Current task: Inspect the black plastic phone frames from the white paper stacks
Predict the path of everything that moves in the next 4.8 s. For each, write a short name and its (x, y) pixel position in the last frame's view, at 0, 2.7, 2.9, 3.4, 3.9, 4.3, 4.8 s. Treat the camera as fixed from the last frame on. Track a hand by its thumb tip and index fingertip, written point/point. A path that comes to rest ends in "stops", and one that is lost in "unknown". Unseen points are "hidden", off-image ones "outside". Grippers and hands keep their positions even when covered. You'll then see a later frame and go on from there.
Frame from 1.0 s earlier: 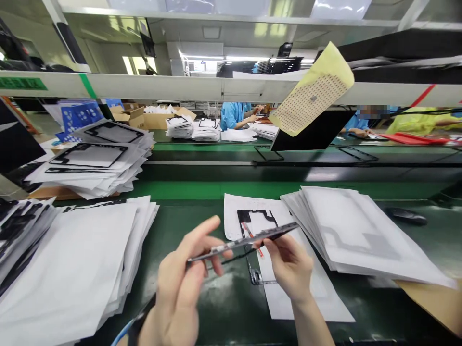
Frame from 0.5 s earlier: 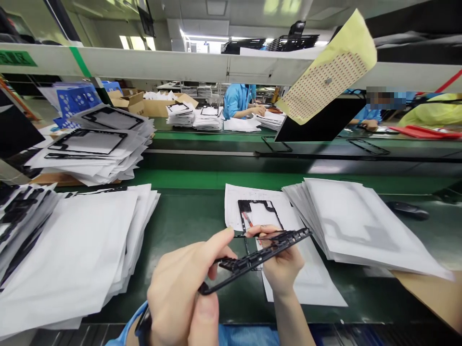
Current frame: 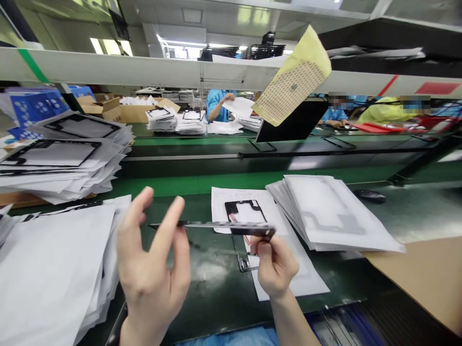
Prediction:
black plastic frame: (213, 229) (207, 203) (222, 207) (218, 230) (224, 232) (209, 241) (164, 250)
left hand: (182, 235)/(193, 206) (162, 215)/(132, 195) (178, 222)/(179, 212) (162, 236)/(165, 223) (163, 240)/(156, 231) (179, 240)/(173, 240) (202, 261)/(189, 253)
right hand: (257, 241)/(246, 242) (275, 211)/(264, 230) (267, 212)/(263, 224) (302, 251)/(270, 222) (309, 244)/(273, 219) (282, 229)/(255, 211) (256, 225)/(264, 248)

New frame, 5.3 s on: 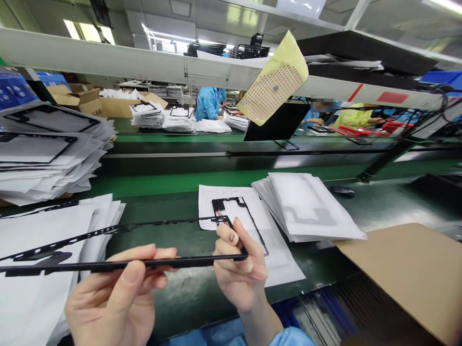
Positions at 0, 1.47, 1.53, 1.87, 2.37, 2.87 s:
black plastic frame: (130, 246) (201, 217) (201, 218) (186, 225) outside outside
white paper sheet: (308, 205) (308, 205) (308, 205) (308, 205) (269, 204) (231, 203)
left hand: (147, 257)/(144, 253) (153, 212)/(177, 197) (149, 211)/(177, 196) (164, 217)/(164, 209) outside (159, 241)/(153, 223)
right hand: (233, 220)/(240, 242) (242, 198)/(224, 190) (245, 198)/(227, 188) (226, 202)/(214, 194) unknown

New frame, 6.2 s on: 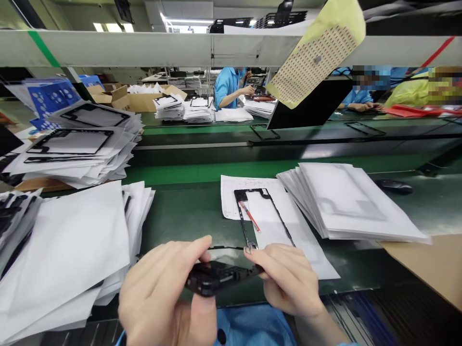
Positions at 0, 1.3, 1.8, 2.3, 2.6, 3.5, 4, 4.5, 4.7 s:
black plastic frame: (220, 267) (190, 243) (199, 253) (205, 187) (212, 219) (247, 218) (234, 222) (232, 228) (238, 228)
right hand: (260, 268)/(242, 249) (272, 287)/(269, 272) (288, 304)/(269, 289) (287, 201)/(273, 209) (317, 254)/(275, 210) (372, 305)/(307, 206) outside/(322, 213) outside/(317, 225) outside/(316, 221)

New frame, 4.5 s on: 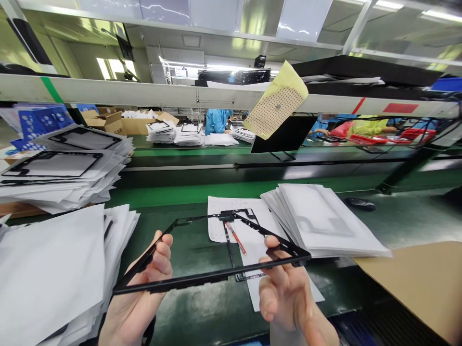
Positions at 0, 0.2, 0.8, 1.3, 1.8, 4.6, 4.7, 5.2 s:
black plastic frame: (209, 248) (208, 248) (140, 244) hidden (197, 217) (16, 263) stops
black plastic frame: hidden hidden hidden hidden hidden (201, 245) (196, 245) (220, 263)
left hand: (151, 255)/(160, 239) (149, 256)/(159, 239) (146, 258)/(141, 258) (141, 262)/(139, 270) (179, 224)/(183, 218) (117, 252)/(90, 223) (149, 236)/(146, 207) (176, 286)/(196, 247)
right hand: outside/(274, 239) outside/(276, 236) (248, 217)/(211, 214) (227, 234)/(202, 234) (230, 233)/(224, 239) (227, 220)/(226, 219) (228, 227)/(227, 226) (239, 244)/(240, 242)

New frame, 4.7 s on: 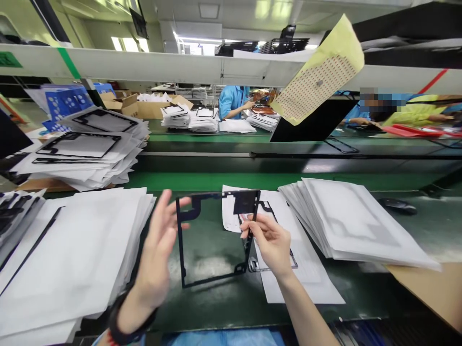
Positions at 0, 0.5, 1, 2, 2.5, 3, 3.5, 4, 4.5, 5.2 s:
black plastic frame: (217, 237) (246, 262) (244, 260) (204, 249) (206, 253) (217, 238) (221, 209) (233, 224) (226, 224) (240, 222)
left hand: (169, 225)/(166, 195) (205, 289)/(225, 246) unknown
right hand: (250, 222)/(248, 220) (262, 241)/(264, 239) (269, 246)/(266, 242) (263, 251)/(261, 244) (289, 308)/(265, 293) (288, 235)/(259, 251) (291, 222)/(277, 217) (368, 271)/(326, 232) (406, 344)/(308, 247) (336, 252)/(285, 216)

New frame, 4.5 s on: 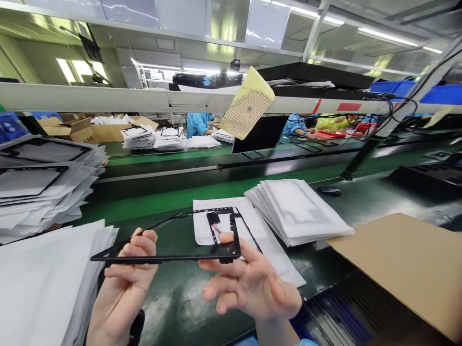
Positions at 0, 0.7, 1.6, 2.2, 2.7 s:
black plastic frame: (180, 235) (195, 230) (156, 237) (163, 242) (159, 258)
left hand: (134, 248)/(142, 235) (125, 262)/(128, 244) (93, 245)/(107, 219) (133, 240)/(137, 221) (147, 245)/(142, 224)
right hand: (279, 284)/(227, 236) (264, 236)/(234, 216) (207, 243)/(209, 251) (196, 264)/(200, 272) (184, 286)/(183, 295)

